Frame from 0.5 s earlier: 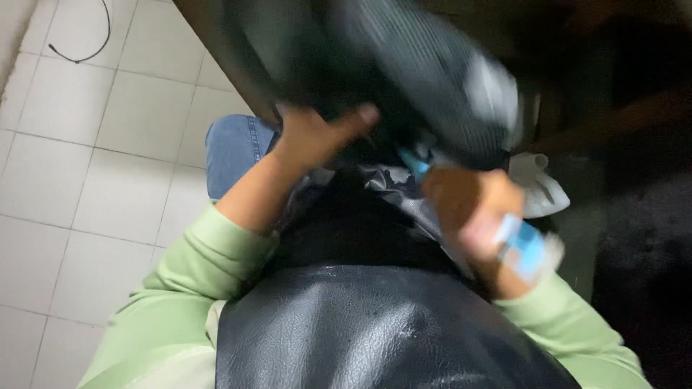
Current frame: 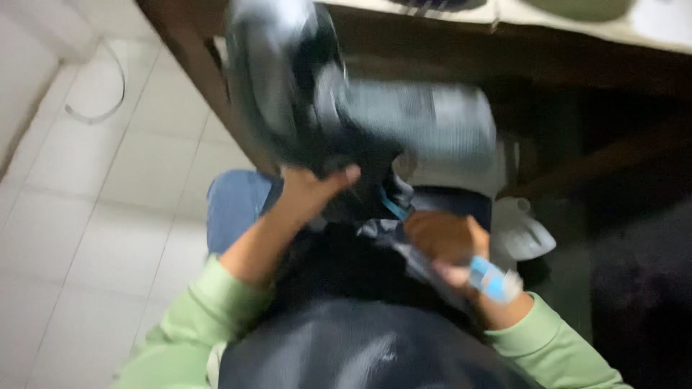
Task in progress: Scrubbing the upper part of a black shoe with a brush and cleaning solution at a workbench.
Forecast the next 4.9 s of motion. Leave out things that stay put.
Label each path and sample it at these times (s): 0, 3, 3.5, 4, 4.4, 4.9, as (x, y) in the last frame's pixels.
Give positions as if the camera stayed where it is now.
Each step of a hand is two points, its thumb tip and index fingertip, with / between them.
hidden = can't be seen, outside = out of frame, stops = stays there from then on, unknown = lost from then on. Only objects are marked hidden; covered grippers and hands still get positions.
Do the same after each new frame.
black sneaker: (330, 113) (389, 210) (422, 196) (384, 101) (388, 112) (374, 156)
long blue brush: (446, 244) (463, 187) (517, 221) (469, 230) (458, 240) (471, 228)
left hand: (350, 175)/(336, 136) (360, 153)/(349, 115) (367, 140)/(388, 130) (388, 159)/(367, 115) (392, 165)/(371, 115) (380, 175)/(362, 134)
right hand: (424, 264)/(427, 254) (441, 199)/(465, 188) (504, 205)/(483, 182) (474, 228)/(467, 241) (465, 239)/(462, 250) (466, 221)/(453, 237)

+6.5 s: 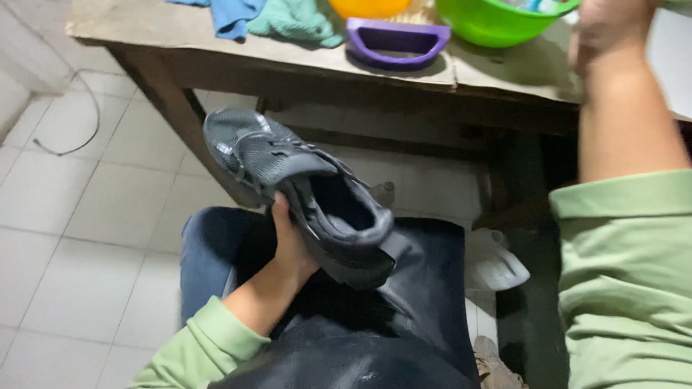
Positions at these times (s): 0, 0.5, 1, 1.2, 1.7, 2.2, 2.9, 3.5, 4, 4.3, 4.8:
black sneaker: (303, 192) (277, 155) (277, 168) (281, 156) (264, 152) (339, 254) (352, 194) (351, 209) (341, 216) (346, 222) (340, 217)
long blue brush: (562, 5) (651, 39) (434, 251) (415, 275) (428, 275) (436, 241) (428, 259) (444, 280) (451, 259) (454, 249) (444, 247)
left hand: (278, 189)/(327, 177) (303, 190)/(302, 168) (319, 211)/(306, 172) (328, 198)/(310, 167) (307, 189)/(301, 162) (325, 229)/(300, 192) (364, 231)/(348, 196) (349, 173)/(339, 172) (321, 172)/(327, 154) (330, 180)/(329, 167) (325, 168)/(328, 160)
right hand: (646, 2)/(618, 12) outside/(676, 120) (442, 248)/(429, 262) (392, 271)/(408, 273) (424, 275)/(412, 274) (450, 224)/(440, 253) (399, 237)/(398, 223) (424, 253)/(409, 246) (450, 232)/(427, 265) (429, 218)/(434, 265) (398, 229)/(397, 245)

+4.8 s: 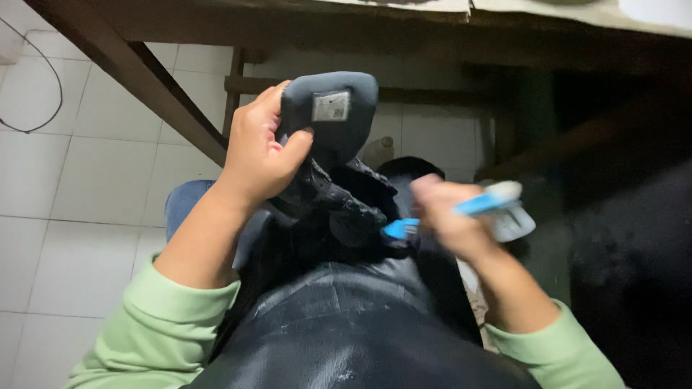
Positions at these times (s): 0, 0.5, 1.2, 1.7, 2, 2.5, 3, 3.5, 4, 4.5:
black sneaker: (330, 189) (334, 193) (328, 189) (322, 189) (332, 194) (331, 193) (334, 190) (340, 200) (332, 202) (329, 201)
long blue brush: (449, 213) (430, 222) (534, 199) (476, 201) (468, 200) (436, 198) (469, 206) (526, 197) (438, 219) (466, 216)
left hand: (308, 133)/(311, 122) (314, 126)/(322, 109) (284, 115)/(304, 94) (276, 119)/(283, 89) (295, 118)/(296, 99) (317, 126)/(306, 96) (315, 136)/(309, 117) (321, 143)/(314, 134) (312, 142)/(311, 129) (305, 138)/(307, 124)
right hand: (397, 196)/(397, 213) (424, 199)/(424, 220) (532, 177)/(507, 209) (482, 180)/(465, 217) (467, 173)/(455, 204) (411, 178)/(404, 202) (492, 174)/(472, 196) (495, 162)/(464, 181) (431, 193)/(419, 234) (444, 181)/(442, 232)

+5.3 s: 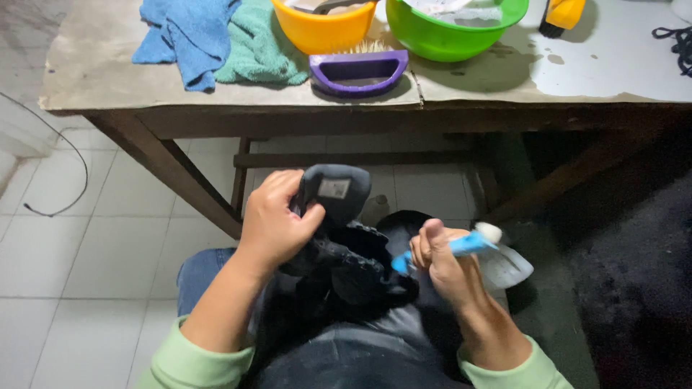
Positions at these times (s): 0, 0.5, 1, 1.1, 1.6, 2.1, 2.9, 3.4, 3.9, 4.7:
black sneaker: (337, 254) (335, 250) (335, 252) (331, 254) (324, 252) (320, 252) (310, 252) (307, 246) (370, 252) (410, 226)
long blue brush: (443, 250) (455, 236) (438, 257) (478, 244) (456, 253) (457, 247) (485, 251) (410, 246) (447, 226) outside
left hand: (312, 203)/(314, 188) (308, 197)/(308, 187) (303, 200)/(306, 188) (303, 201)/(305, 187) (290, 201)/(292, 186) (270, 212)/(270, 207) (256, 213)/(259, 209) (227, 229)/(230, 244) (366, 289)/(365, 236) (381, 233)/(381, 194)
right hand: (423, 219)/(430, 265) (451, 205)/(453, 240) (449, 222)/(447, 256) (476, 216)/(472, 251) (476, 215)/(457, 253) (498, 213)/(471, 247) (441, 251)/(454, 254) (390, 267)/(386, 241) (425, 239)/(423, 226) outside

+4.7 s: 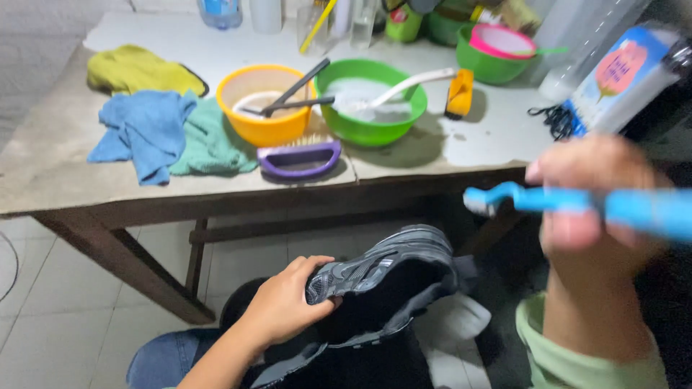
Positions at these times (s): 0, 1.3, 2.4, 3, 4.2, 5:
black sneaker: (362, 292) (357, 269) (358, 319) (347, 319) (342, 314) (341, 314)
long blue brush: (595, 205) (475, 82) (438, 312) (419, 315) (421, 292) (391, 330)
left hand: (335, 302)/(333, 264) (339, 279)/(327, 236) (349, 332)/(330, 296) (336, 327)/(322, 298) (328, 324)/(315, 296) (327, 323)/(314, 296)
right hand: (562, 232)/(561, 178) (465, 80)/(457, 82) (473, 288)/(466, 303) (446, 285)/(433, 309) (455, 271)/(436, 295) (445, 283)/(417, 315)

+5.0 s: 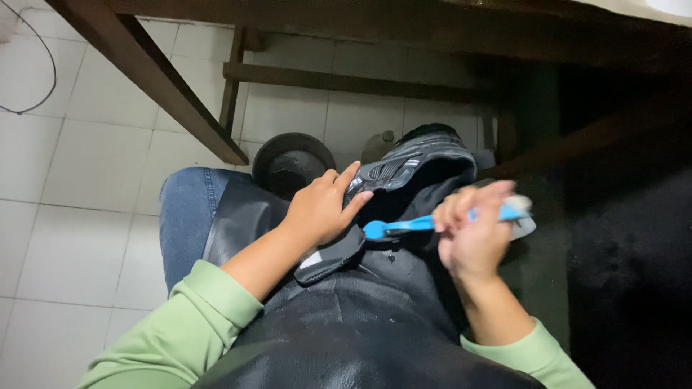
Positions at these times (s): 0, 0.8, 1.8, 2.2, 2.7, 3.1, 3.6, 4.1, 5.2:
black sneaker: (384, 189) (385, 193) (386, 192) (384, 186) (383, 183) (381, 182) (384, 189) (388, 169) (419, 133)
long blue brush: (446, 220) (533, 219) (526, 209) (499, 192) (428, 209) (431, 202) (504, 186) (616, 173) outside
left hand: (367, 194)/(356, 163) (369, 203)/(356, 163) (365, 197)/(357, 163) (363, 192)/(357, 161) (362, 189)/(355, 162) (358, 187)/(356, 160) (366, 183)/(361, 164) (365, 171)/(362, 141) (405, 113)/(390, 93)
right hand: (541, 184)/(486, 212) (605, 183)/(567, 209) (612, 177)/(563, 208) (573, 158)/(534, 182) (503, 164)/(465, 195) (482, 170)/(456, 197) (611, 153)/(578, 178) outside outside

